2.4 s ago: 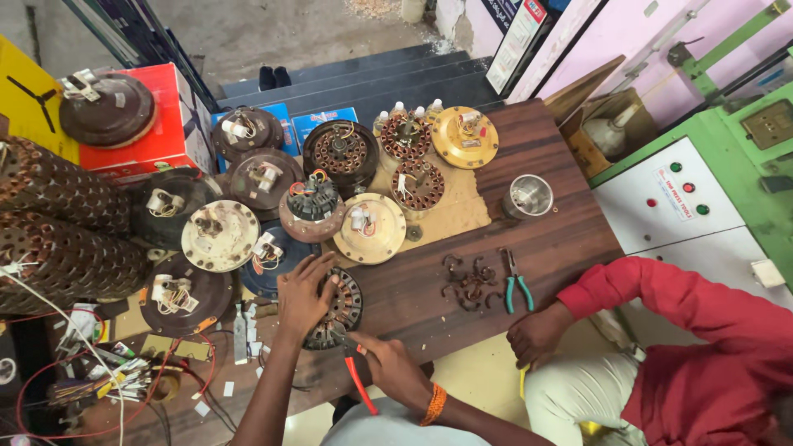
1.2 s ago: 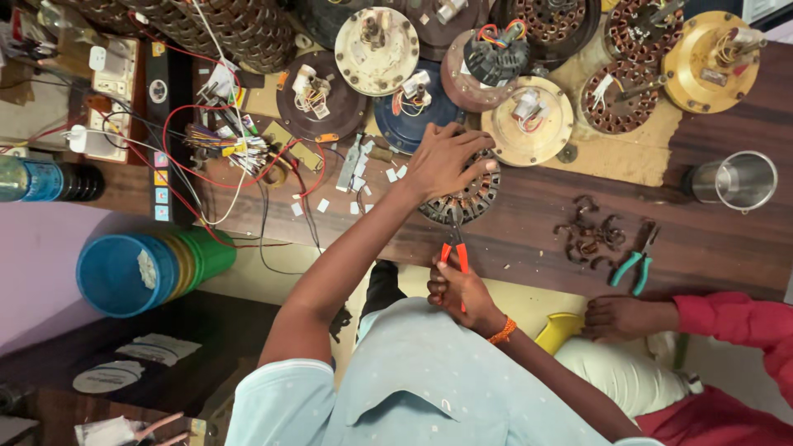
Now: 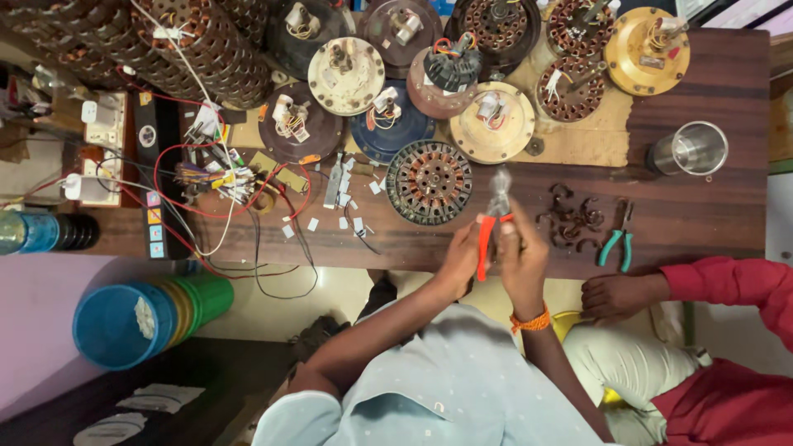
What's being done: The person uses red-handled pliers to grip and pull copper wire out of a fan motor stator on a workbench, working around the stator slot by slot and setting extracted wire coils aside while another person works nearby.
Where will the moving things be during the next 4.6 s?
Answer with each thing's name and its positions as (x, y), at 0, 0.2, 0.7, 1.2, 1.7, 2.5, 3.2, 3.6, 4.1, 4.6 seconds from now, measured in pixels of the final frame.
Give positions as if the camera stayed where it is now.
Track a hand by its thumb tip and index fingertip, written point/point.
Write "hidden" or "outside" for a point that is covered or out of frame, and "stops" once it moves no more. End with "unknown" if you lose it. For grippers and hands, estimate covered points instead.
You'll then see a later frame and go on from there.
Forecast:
red-handled pliers: (496, 221) (482, 222) (441, 228) (440, 234) (444, 228) (458, 222) (462, 229) (466, 237) (524, 273) (537, 264)
left hand: (477, 217)/(493, 236) (453, 222)/(456, 238) (439, 146)/(430, 130) (453, 167)/(458, 144) (454, 164)/(457, 142) (449, 281)/(442, 280) (427, 249)/(431, 244) (437, 237)/(439, 231) (424, 206)/(424, 200) (438, 195)/(433, 131)
right hand: (509, 223)/(509, 202) (497, 238)/(495, 216) (466, 241)/(461, 225) (465, 242)/(477, 213) (466, 235)/(467, 215) (466, 234)/(458, 224) (456, 242)/(450, 254) (465, 240)/(471, 228) (509, 260)/(508, 260) (526, 251)/(519, 248)

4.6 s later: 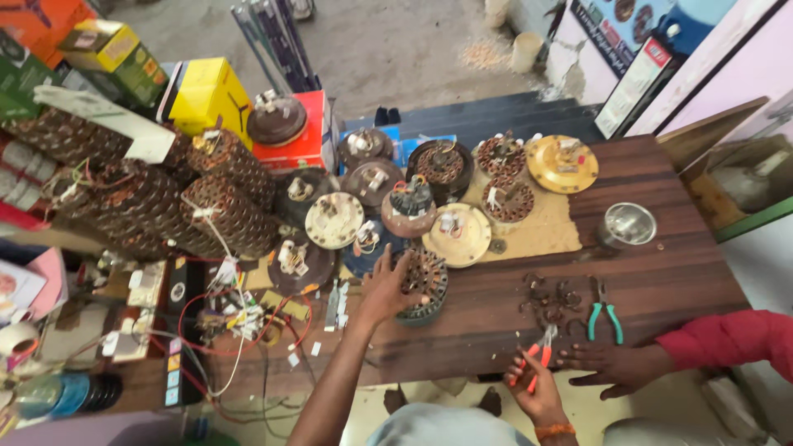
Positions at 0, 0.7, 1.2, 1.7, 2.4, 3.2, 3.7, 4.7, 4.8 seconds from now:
red-handled pliers: (538, 356) (544, 359) (524, 357) (514, 305) (438, 331) (432, 324) (434, 335) (441, 330) (441, 329)
left hand: (425, 301)/(410, 249) (430, 307)/(424, 248) (421, 314)/(424, 255) (494, 325)/(515, 347) (388, 252)/(383, 262) (414, 249)/(409, 239) (417, 256)/(410, 256) (427, 377)/(424, 381) (433, 376)/(428, 388)
right hand: (523, 345)/(517, 342) (527, 352)/(527, 352) (521, 354)/(518, 359) (522, 312)/(519, 292) (463, 336)/(454, 321) (458, 327)/(448, 315) (457, 333)/(453, 312) (459, 347)/(448, 323) (458, 343)/(449, 321)

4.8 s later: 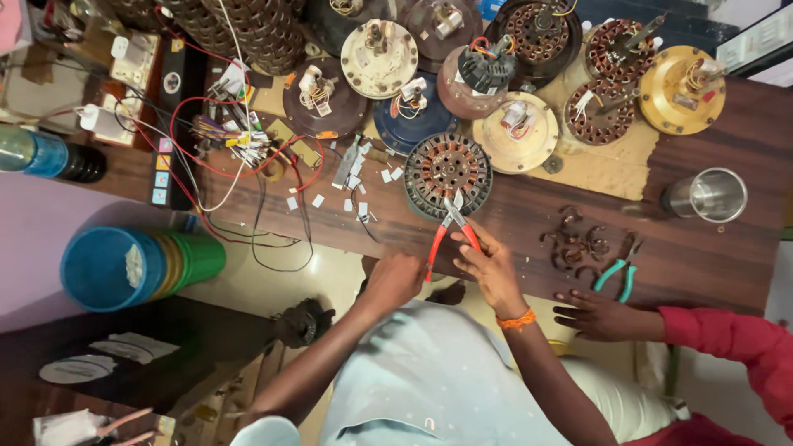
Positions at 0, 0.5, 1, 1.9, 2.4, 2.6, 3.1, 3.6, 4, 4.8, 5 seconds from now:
left hand: (428, 268)/(418, 275) (429, 272)/(424, 278) (421, 209)/(422, 203) (454, 122)/(453, 109) (456, 132)/(455, 130) (456, 131)/(455, 128) (458, 132)/(456, 128) (430, 119)/(431, 108) (425, 242)/(440, 244) (426, 219)/(422, 217) (441, 140)/(436, 136)
right hand: (465, 248)/(464, 222) (468, 227)/(437, 249) (443, 249)/(431, 253) (464, 234)/(468, 223) (464, 237)/(466, 220) (465, 238)/(469, 218) (457, 236)/(457, 219) (473, 227)/(456, 229) (473, 238)/(471, 228) (476, 232)/(476, 218) (478, 229)/(471, 211)

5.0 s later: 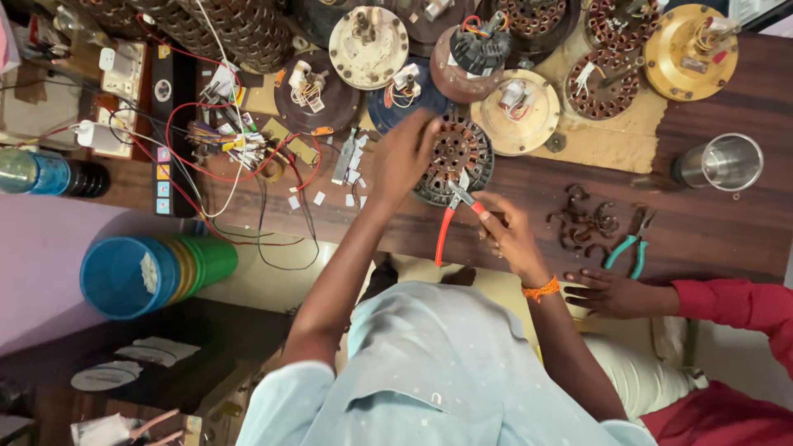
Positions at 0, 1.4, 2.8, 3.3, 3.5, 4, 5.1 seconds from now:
red-handled pliers: (460, 208) (446, 223) (457, 222) (458, 228) (456, 234) (467, 231) (533, 229)
left hand: (438, 128)/(433, 123) (417, 140)/(407, 137) (454, 113)/(448, 113) (458, 124)/(450, 124) (456, 126)/(448, 126) (456, 125)/(449, 127) (491, 221)/(497, 224)
right hand: (482, 215)/(474, 197) (478, 221)/(466, 224) (463, 232)/(438, 231) (449, 243)/(441, 244) (444, 250)/(439, 249) (457, 251)/(442, 252) (542, 238)/(527, 235)

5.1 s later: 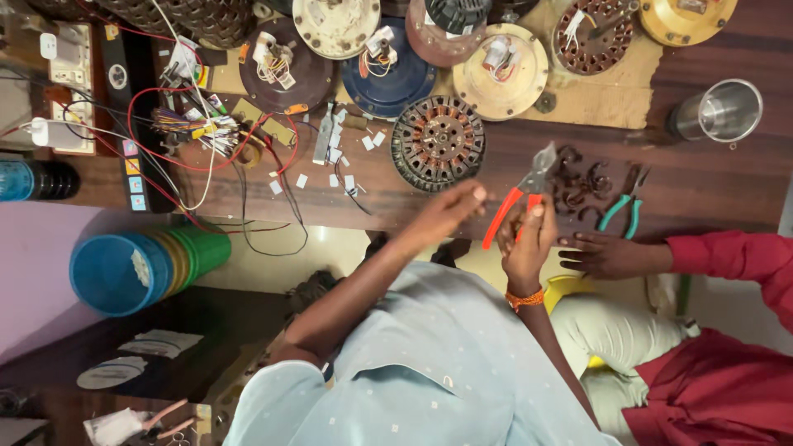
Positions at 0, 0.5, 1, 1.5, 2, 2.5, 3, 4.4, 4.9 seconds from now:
red-handled pliers: (524, 198) (505, 186) (450, 201) (446, 198) (448, 203) (441, 187) (460, 187) (448, 193) (450, 196)
round fan stator with copper windings: (439, 142) (439, 142) (439, 142) (446, 150) (440, 156) (438, 140) (439, 126) (441, 139) (432, 132)
left hand: (481, 192)/(488, 194) (475, 196)/(464, 228) (442, 94)/(435, 92) (470, 89)/(460, 97) (469, 100)/(461, 103) (457, 92)/(447, 87) (443, 246)/(440, 248) (443, 82)/(443, 81) (408, 115)/(405, 111)
right hand: (534, 207)/(518, 204) (524, 202)/(525, 180) (476, 214)/(473, 199) (473, 206)/(470, 191) (469, 212)/(477, 185) (467, 196)/(458, 178) (470, 194)/(463, 180) (463, 203)/(434, 196) (472, 193)/(459, 182)

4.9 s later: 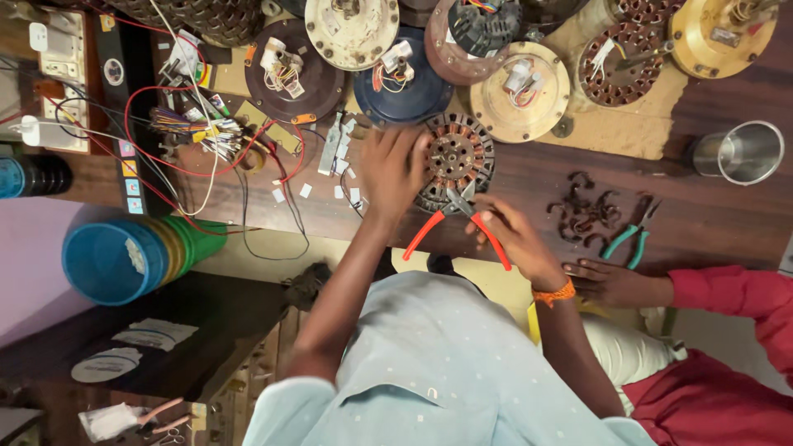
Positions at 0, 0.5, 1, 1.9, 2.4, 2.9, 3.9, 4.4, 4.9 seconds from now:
red-handled pliers: (457, 217) (463, 211) (469, 206) (463, 220) (453, 231) (452, 239) (462, 230) (521, 262) (506, 272)
left hand: (422, 140)/(419, 134) (426, 248)/(424, 246) (445, 255)/(446, 256) (484, 110)/(481, 85) (474, 128)/(476, 111) (466, 134)/(471, 120) (464, 126)/(468, 120) (450, 193)/(470, 109) (434, 187)/(460, 114)
right hand: (480, 218)/(467, 201) (486, 225)/(490, 189) (487, 214)/(493, 195) (470, 215)/(440, 231) (454, 235)/(427, 235) (437, 248)/(435, 254) (458, 237)/(456, 223) (545, 238)/(518, 235) (518, 251)/(505, 253)

